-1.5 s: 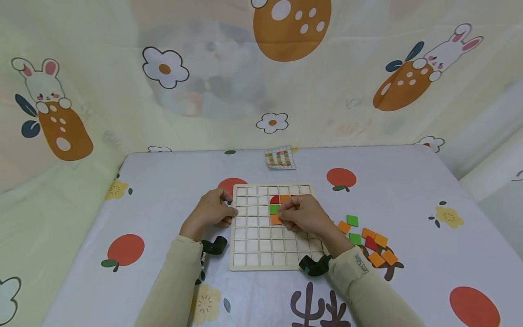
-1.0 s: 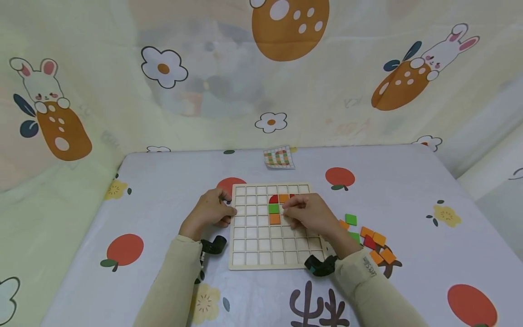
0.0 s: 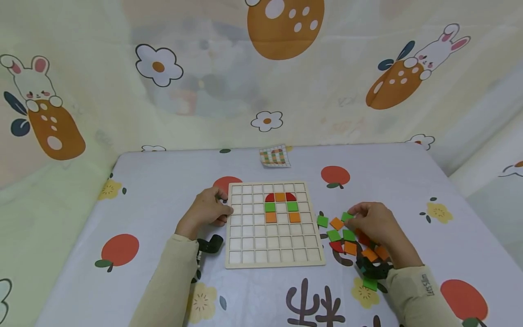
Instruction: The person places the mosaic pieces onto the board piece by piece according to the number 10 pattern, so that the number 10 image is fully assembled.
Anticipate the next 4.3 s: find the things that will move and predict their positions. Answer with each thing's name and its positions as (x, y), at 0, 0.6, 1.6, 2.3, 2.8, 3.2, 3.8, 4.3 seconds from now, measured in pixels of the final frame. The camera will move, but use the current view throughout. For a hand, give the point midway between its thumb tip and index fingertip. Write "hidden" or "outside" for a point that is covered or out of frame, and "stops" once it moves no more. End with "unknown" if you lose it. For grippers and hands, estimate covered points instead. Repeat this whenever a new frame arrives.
green square tile: (346, 217) (340, 213) (301, 226) (298, 228) stops
green square tile: (323, 221) (323, 221) hidden hidden hidden (322, 220) (322, 220) (300, 221)
right hand: (352, 218) (348, 208) (310, 219) (307, 221) (313, 215) (329, 218) (329, 219) (310, 214)

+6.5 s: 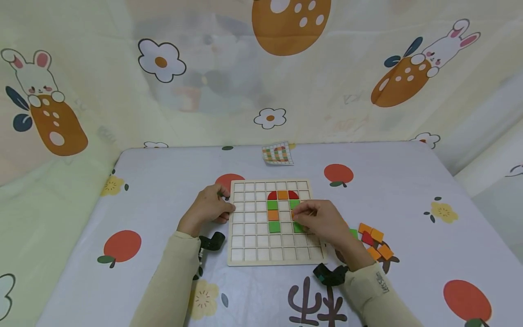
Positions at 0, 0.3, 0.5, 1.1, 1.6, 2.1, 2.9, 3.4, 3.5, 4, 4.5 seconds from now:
orange square tile: hidden hidden (338, 222) (337, 221) (334, 220) (308, 229) (291, 238) stops
right hand: (302, 213) (335, 212) (344, 216) (344, 222) (340, 216) (316, 223) (301, 231) (300, 231) (299, 231) (302, 228) (362, 227)

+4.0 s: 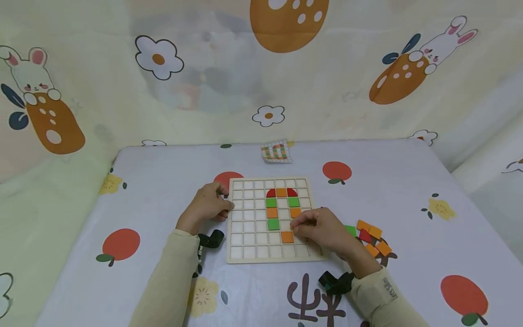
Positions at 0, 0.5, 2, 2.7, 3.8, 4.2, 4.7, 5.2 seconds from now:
red quarter-circle tile: (365, 236) hidden (312, 231) (302, 235) stops
right hand: (300, 225) (360, 225) (321, 224) (312, 228) (311, 229) (315, 227) (341, 239) (343, 243)

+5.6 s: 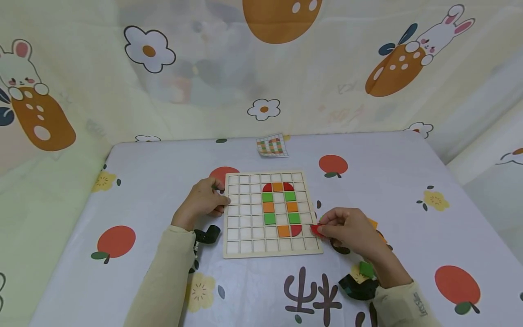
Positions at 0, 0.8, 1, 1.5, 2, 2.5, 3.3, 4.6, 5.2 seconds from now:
red quarter-circle tile: (316, 230) (295, 222) (291, 223) (281, 226) (273, 228) (271, 231) stops
right hand: (325, 226) (304, 218) (301, 218) (291, 219) (282, 223) (281, 227) (280, 230) (351, 235) (344, 231)

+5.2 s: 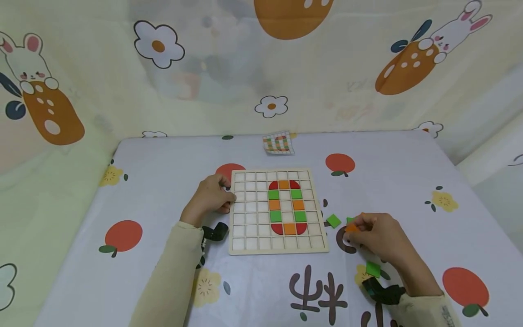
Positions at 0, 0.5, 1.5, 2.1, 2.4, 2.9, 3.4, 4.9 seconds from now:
orange square tile: (352, 229) (296, 199) (241, 185) stops
green square tile: (333, 221) (333, 221) (333, 221) (333, 221) (333, 221) (333, 221) (333, 221) (321, 212)
right hand: (351, 230) (302, 195) (252, 180) (251, 180) (251, 181) (251, 180) (297, 185) (328, 205)

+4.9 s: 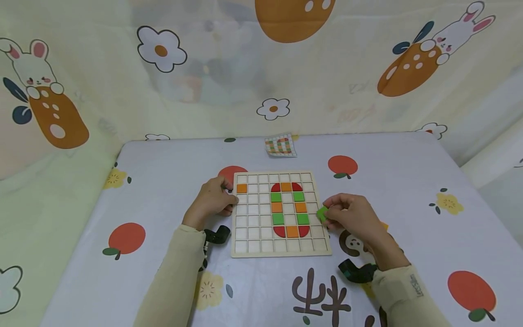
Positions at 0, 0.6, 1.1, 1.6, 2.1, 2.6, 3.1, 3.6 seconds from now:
green square tile: (323, 214) (287, 196) (263, 187) (254, 186) stops
right hand: (331, 208) (297, 190) (274, 183) (265, 181) stops

